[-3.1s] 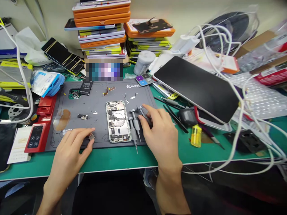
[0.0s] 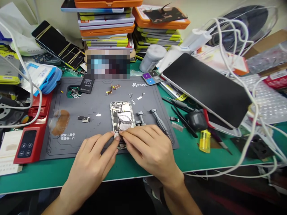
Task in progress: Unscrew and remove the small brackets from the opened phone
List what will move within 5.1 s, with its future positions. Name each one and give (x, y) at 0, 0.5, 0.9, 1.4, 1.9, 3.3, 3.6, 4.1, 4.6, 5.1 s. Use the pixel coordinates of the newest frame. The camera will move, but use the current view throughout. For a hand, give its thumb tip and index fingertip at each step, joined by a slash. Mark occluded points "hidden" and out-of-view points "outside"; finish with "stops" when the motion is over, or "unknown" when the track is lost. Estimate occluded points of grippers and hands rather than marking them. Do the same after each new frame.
slim grey precision screwdriver: (161, 123) (161, 123) (161, 123) (161, 123) (161, 123) (161, 123) (161, 123) (156, 131) (164, 128) (203, 126)
left hand: (112, 149)/(118, 139) (113, 149)/(119, 139) (113, 148)/(119, 139) (112, 149)/(119, 139) (111, 148)/(119, 138) (110, 149)/(118, 140) (110, 148)/(118, 139) (90, 147)/(96, 147) (92, 129)/(91, 128) (85, 141)/(90, 144)
right hand: (127, 137)/(121, 135) (125, 135)/(121, 134) (125, 136)/(121, 135) (124, 136)/(121, 134) (170, 123)/(160, 112) (171, 115)/(167, 113) (155, 115)/(156, 108) (152, 120)/(152, 122) (161, 121)/(163, 107) (193, 123)/(212, 103)

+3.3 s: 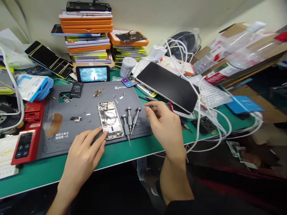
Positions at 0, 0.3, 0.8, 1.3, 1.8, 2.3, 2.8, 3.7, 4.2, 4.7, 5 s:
slim grey precision screwdriver: (135, 118) (135, 118) (134, 121) (139, 117) (159, 111) (154, 110) (131, 127) (129, 134) (129, 134) (127, 134) (125, 135)
left hand: (102, 142)/(107, 133) (102, 141)/(107, 133) (84, 140)/(89, 140) (84, 127)/(83, 126) (79, 134)/(84, 137) (104, 145)/(105, 147) (98, 142)/(104, 141) (100, 143)/(105, 144) (100, 143)/(105, 143) (100, 144)/(106, 143) (104, 146)/(107, 144)
right hand: (144, 109)/(143, 108) (134, 111)/(135, 106) (133, 115)/(134, 117) (139, 115)/(139, 104) (158, 112)/(167, 96) (147, 112)/(158, 101) (127, 134)/(143, 113) (125, 144)/(143, 127) (125, 145)/(144, 128) (122, 147)/(141, 128) (121, 146)/(138, 128)

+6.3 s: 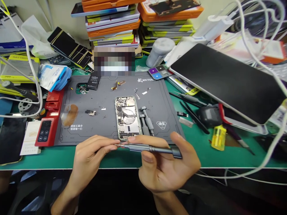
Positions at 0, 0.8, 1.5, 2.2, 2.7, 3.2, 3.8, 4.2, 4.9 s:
slim grey precision screwdriver: (151, 149) (158, 146) (154, 147) (152, 149) (148, 149) (162, 151) (134, 124) (131, 125) (128, 130)
left hand: (114, 144)/(120, 144) (108, 139)/(110, 142) (114, 142)/(115, 142) (114, 142)/(114, 144) (115, 143)/(115, 144) (116, 141)/(113, 128) (116, 139)/(121, 130) stops
right hand: (139, 150)/(175, 135) (142, 147)/(188, 135) (138, 147)/(181, 136) (136, 149)/(176, 138) (134, 150)/(170, 138) (144, 144)/(194, 131) (130, 129)/(138, 112) (127, 129)/(132, 112) (134, 132)/(130, 118)

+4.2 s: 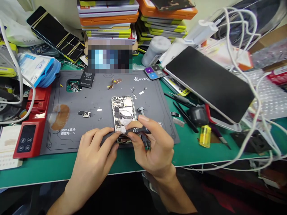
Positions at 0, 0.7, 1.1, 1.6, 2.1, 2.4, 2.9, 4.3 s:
slim grey precision screwdriver: (135, 130) (132, 136) (130, 136) (131, 133) (131, 134) (131, 135) (131, 134) (194, 126)
right hand: (128, 134)/(139, 117) (138, 138)/(138, 125) (141, 137)/(134, 124) (141, 135)/(137, 125) (141, 134)/(134, 125) (142, 135)/(135, 125) (142, 134)/(133, 125) (136, 123)/(134, 108)

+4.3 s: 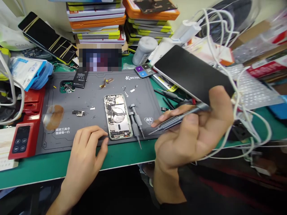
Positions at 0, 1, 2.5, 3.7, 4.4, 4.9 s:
slim grey precision screwdriver: (178, 119) hidden (149, 111) stops
thick grey precision screwdriver: (138, 119) (138, 121) (141, 126) (136, 133) (135, 133) (133, 132)
left hand: (105, 139)/(108, 134) (104, 143)/(107, 150) (97, 141)/(100, 140) (102, 142)/(106, 142) (106, 147)/(107, 145) (104, 148)/(105, 149)
right hand: (127, 119)/(125, 105) (137, 108)/(138, 113) (136, 130)/(163, 99) (128, 138)/(158, 109) (130, 136)/(152, 106) (130, 134)/(148, 106)

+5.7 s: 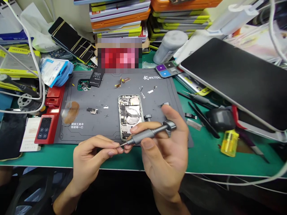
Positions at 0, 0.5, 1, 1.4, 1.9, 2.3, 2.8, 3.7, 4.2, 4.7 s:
thick grey precision screwdriver: (146, 135) (145, 134) (146, 134) (146, 135) (146, 135) (145, 135) (144, 135) (155, 135) (161, 118) (133, 117)
left hand: (116, 148)/(117, 147) (118, 148)/(118, 146) (116, 149)/(118, 147) (115, 149)/(119, 148) (117, 150)/(121, 149) (119, 150)/(122, 149) (119, 150)/(122, 150) (98, 141)/(119, 139) (115, 144)/(123, 141) (120, 139)/(123, 130)
right hand: (144, 137)/(166, 108) (144, 135)/(164, 108) (144, 135)/(166, 108) (145, 137)/(165, 108) (146, 137)/(164, 108) (145, 135)/(161, 107) (145, 136)/(160, 107) (164, 131)/(172, 105) (141, 124)/(170, 108) (127, 122)/(135, 105)

